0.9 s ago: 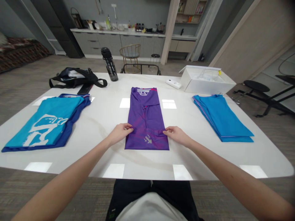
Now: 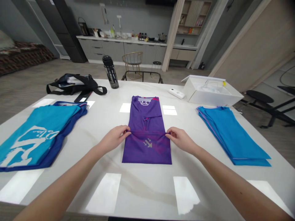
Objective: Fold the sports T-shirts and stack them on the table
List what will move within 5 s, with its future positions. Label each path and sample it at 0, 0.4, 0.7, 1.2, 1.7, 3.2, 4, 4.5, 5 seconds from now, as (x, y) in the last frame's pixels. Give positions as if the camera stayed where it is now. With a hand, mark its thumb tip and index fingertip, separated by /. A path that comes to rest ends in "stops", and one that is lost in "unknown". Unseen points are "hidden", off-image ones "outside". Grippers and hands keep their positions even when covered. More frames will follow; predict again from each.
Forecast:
purple sports T-shirt: (147, 130) (146, 114) (146, 115) (146, 115) stops
left hand: (131, 132)/(130, 133) (134, 97)/(133, 98) (134, 97)/(134, 98) (145, 103)/(145, 100) (145, 103)/(145, 98) (148, 123)/(147, 116) (131, 142)/(132, 133) (132, 115)/(132, 111) (138, 103)/(133, 98)
right hand: (166, 134)/(168, 136) (161, 98)/(162, 100) (157, 98)/(158, 99) (147, 102)/(147, 101) (148, 102)/(149, 98) (150, 122)/(152, 114) (162, 142)/(162, 132) (161, 118)/(162, 116) (155, 103)/(159, 102)

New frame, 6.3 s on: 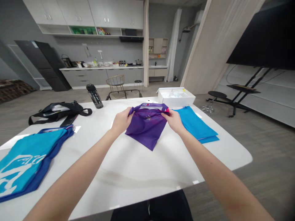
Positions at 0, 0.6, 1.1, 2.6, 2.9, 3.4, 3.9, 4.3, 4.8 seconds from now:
purple sports T-shirt: (147, 125) (227, 143) (210, 127) (192, 124) stops
turquoise T-shirt with white print and green logo: (28, 157) (28, 157) (28, 157) (28, 157) (28, 157) (20, 163) (70, 141) (124, 139) (135, 141)
left hand: (133, 112)/(134, 110) (200, 122)/(198, 121) (194, 111)/(193, 113) (130, 127)/(132, 125) (77, 142)/(79, 139) (33, 157)/(37, 158) (84, 137)/(88, 139) (116, 141)/(120, 133) (116, 126)/(119, 131)
right hand: (162, 113)/(160, 110) (243, 118)/(240, 112) (215, 109)/(213, 106) (147, 123)/(146, 122) (110, 137)/(110, 138) (84, 154)/(83, 156) (94, 143)/(92, 138) (138, 125)/(137, 127) (154, 122)/(154, 121)

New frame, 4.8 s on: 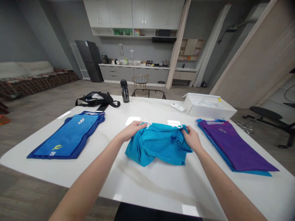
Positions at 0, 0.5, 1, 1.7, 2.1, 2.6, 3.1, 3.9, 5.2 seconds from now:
turquoise T-shirt with white print and green logo: (158, 143) (155, 148) (153, 157) (157, 153) (156, 135) (153, 151) (150, 151) (155, 152) (155, 152)
left hand: (147, 125)/(147, 130) (139, 144)/(140, 137) (134, 122)/(137, 121) (138, 140)/(141, 138) (118, 113)/(119, 110) (131, 140)/(131, 131) (134, 138)/(134, 136) (133, 166)/(129, 158) (130, 137)/(130, 137)
right hand: (182, 129)/(181, 128) (159, 147)/(156, 145) (156, 159)/(156, 157) (162, 135)/(161, 134) (192, 125)/(191, 136) (181, 152)/(181, 151) (154, 154)/(155, 153) (194, 150)/(193, 149) (188, 141)/(184, 141)

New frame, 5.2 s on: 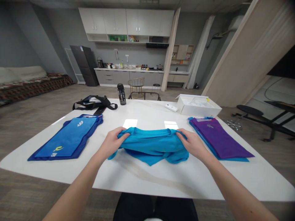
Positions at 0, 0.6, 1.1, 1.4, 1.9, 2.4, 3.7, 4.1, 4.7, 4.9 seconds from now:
turquoise T-shirt with white print and green logo: (150, 145) (156, 168) (147, 145) (145, 150) (145, 149) (144, 153) (146, 150) (146, 142) (147, 138) (148, 142)
left hand: (129, 133)/(128, 134) (70, 33)/(83, 41) (136, 95)/(133, 96) (139, 112)/(138, 114) (139, 116)/(139, 115) (127, 123)/(127, 120) (140, 121)/(139, 118) (142, 116)/(139, 114) (144, 122)/(144, 118) (141, 128)/(141, 124)
right hand: (177, 134)/(175, 134) (284, 87)/(256, 86) (172, 93)/(172, 92) (160, 110)/(161, 111) (165, 117)/(165, 116) (171, 126)/(173, 122) (159, 121)/(161, 119) (156, 118)/(158, 115) (155, 121)/(155, 118) (163, 125)/(164, 121)

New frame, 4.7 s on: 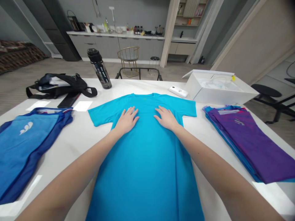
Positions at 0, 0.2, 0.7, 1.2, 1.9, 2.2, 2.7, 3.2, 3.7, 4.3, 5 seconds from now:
turquoise T-shirt with white print and green logo: (144, 149) (145, 157) (145, 157) (146, 157) (150, 150) (149, 149) (147, 147) stops
left hand: (138, 118)/(138, 110) (133, 129)/(134, 120) (140, 179)/(140, 159) (126, 217)/(130, 189) outside/(115, 200) outside/(114, 211) outside/(115, 201) (121, 205)/(122, 181) (116, 117)/(113, 111) (116, 106)/(111, 101) (131, 98)/(129, 94)
right hand: (155, 114)/(156, 109) (168, 121)/(169, 114) (176, 162)/(174, 148) (195, 218)/(191, 200) outside outside outside (192, 209)/(189, 181) (178, 115)/(179, 110) (174, 104)/(181, 101) (159, 96)/(163, 94)

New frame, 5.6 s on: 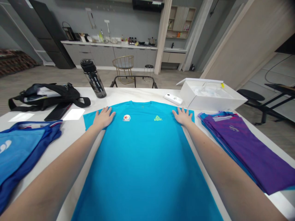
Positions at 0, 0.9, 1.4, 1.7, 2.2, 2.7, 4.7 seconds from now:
turquoise T-shirt with white print and green logo: (144, 156) (144, 156) (144, 156) (144, 156) (144, 156) (144, 156) (150, 150)
left hand: (116, 112)/(113, 107) (133, 154)/(130, 140) (140, 207)/(137, 179) outside/(128, 199) outside/(117, 220) outside/(117, 216) (156, 95)/(156, 96)
right hand: (172, 110)/(178, 107) (171, 148)/(173, 136) (171, 198)/(170, 171) outside/(179, 196) outside/(191, 208) outside/(186, 208) (183, 96)/(188, 102)

